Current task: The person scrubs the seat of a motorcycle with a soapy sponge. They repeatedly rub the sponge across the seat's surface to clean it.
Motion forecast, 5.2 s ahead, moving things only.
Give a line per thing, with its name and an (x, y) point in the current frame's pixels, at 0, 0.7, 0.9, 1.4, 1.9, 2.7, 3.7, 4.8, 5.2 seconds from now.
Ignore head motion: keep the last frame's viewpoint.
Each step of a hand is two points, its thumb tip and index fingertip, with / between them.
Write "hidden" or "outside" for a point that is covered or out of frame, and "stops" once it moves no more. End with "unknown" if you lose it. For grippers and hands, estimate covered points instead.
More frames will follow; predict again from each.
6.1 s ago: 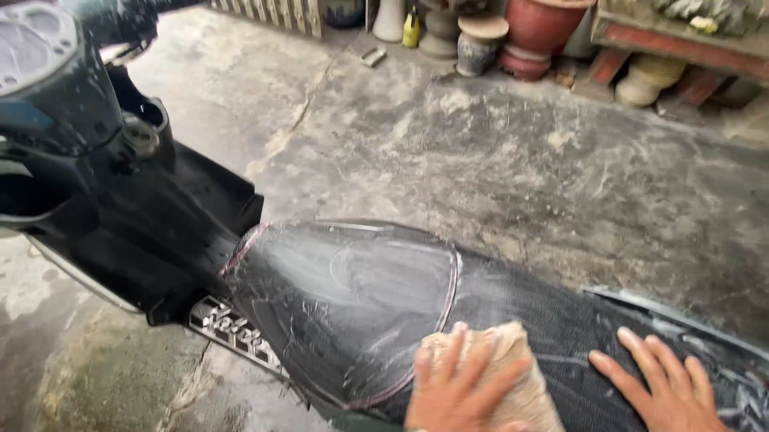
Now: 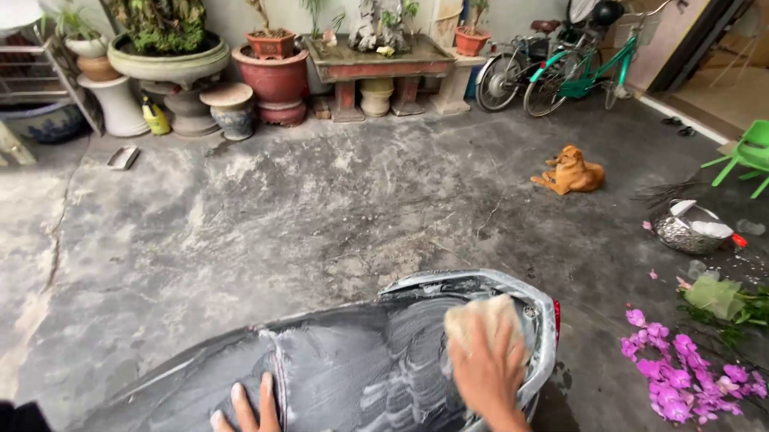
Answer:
beige soapy cleaning cloth: (483, 334) (439, 366) (441, 369) (454, 357) (455, 340) (452, 336) (453, 367) (443, 362) (449, 360)
left hand: (304, 415)/(264, 382) (337, 425)/(263, 381) (313, 424)/(261, 388) (308, 421)/(260, 382) (271, 407)/(263, 388) (272, 404)/(266, 385) outside/(260, 389) stops
right hand: (450, 339)/(474, 313) (419, 369)/(425, 338) (427, 358)/(429, 368) (411, 337)/(416, 323) (410, 363)/(410, 332) (420, 356)/(424, 335) (422, 362)/(436, 326) (415, 364)/(426, 324) (412, 366)/(425, 326)

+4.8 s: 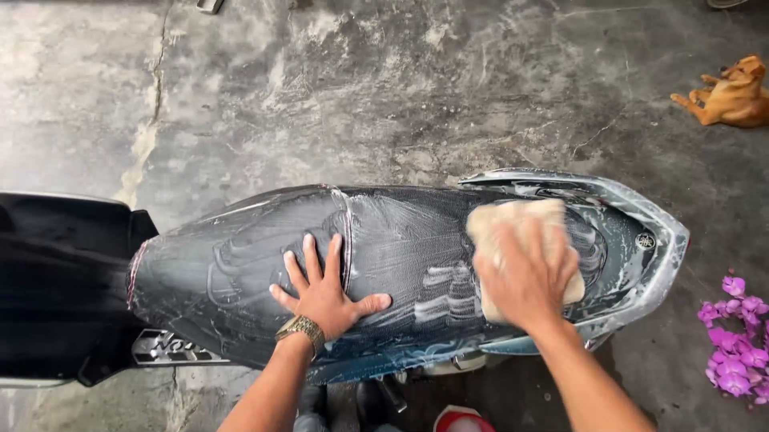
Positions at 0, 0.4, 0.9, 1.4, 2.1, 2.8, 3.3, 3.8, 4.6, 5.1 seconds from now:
beige soapy cleaning cloth: (523, 257) (533, 256) (474, 255) (373, 260) (239, 251) (188, 248) (306, 197) (210, 222) (173, 243) (315, 210)
left hand: (392, 300)/(337, 236) (391, 297)/(336, 235) (402, 265)/(377, 228) (391, 279)/(370, 234) (282, 249)/(243, 230) (230, 251)/(205, 227) (311, 194)/(303, 185) (234, 210)/(228, 213) (238, 253)/(211, 224) (368, 225)/(354, 188)
right hand: (489, 251)/(513, 215) (488, 252)/(512, 216) (437, 242)/(464, 221) (492, 243)/(527, 218) (426, 268)/(505, 227) (440, 274)/(510, 225) unknown

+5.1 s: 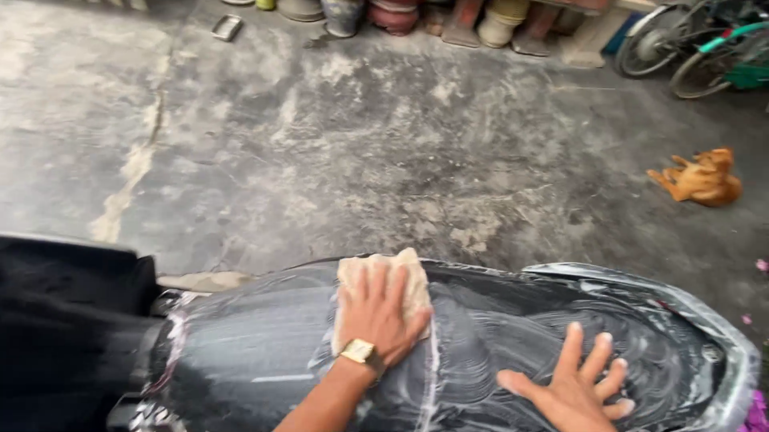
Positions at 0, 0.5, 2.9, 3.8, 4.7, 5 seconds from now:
beige soapy cleaning cloth: (382, 300) (382, 266) (448, 379) (465, 373) (638, 373) (617, 376)
left hand: (445, 325)/(425, 279) (428, 264)/(403, 259) (446, 414)/(449, 380) (398, 372)/(375, 332) (414, 368)/(357, 339) (415, 372)/(353, 342)
right hand: (502, 368)/(583, 330) (493, 375)/(575, 329) (507, 373)/(578, 333) (509, 375)/(542, 324) (594, 363)/(617, 334) (579, 372)/(603, 343)

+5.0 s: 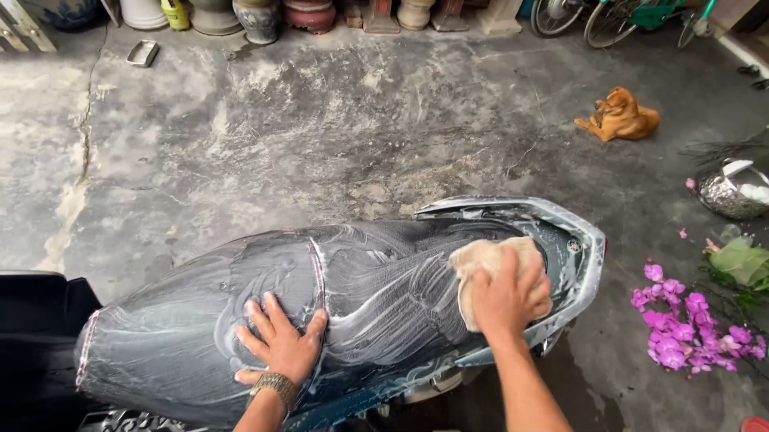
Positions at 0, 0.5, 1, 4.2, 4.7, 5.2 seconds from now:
beige soapy cleaning cloth: (497, 280) (496, 277) (459, 262) (488, 236) (535, 256) (523, 283)
right hand: (465, 283)/(484, 255) (484, 272)/(500, 244) (447, 241)/(461, 216) (464, 218)/(479, 207) (522, 250)/(550, 245) (518, 266)/(549, 255)

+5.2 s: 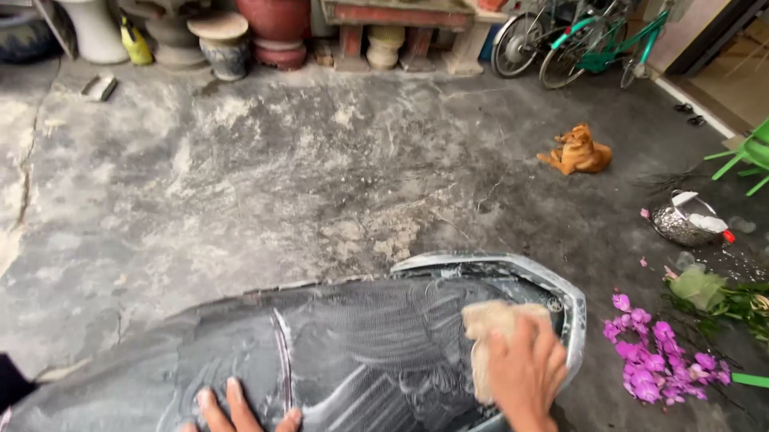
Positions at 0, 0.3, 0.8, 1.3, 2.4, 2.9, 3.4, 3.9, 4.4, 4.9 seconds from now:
beige soapy cleaning cloth: (507, 346) (508, 341) (463, 313) (438, 346) (453, 369) (461, 328) (438, 385) (463, 319) (489, 326) (491, 354)
right hand: (501, 327)/(532, 314) (492, 327)/(517, 311) (448, 289)/(458, 272) (430, 321)/(441, 297) (445, 353)/(460, 323) (414, 354)/(418, 327) (399, 399)/(400, 394) (417, 328)/(420, 315) (455, 321)/(461, 297) (476, 340)/(492, 321)

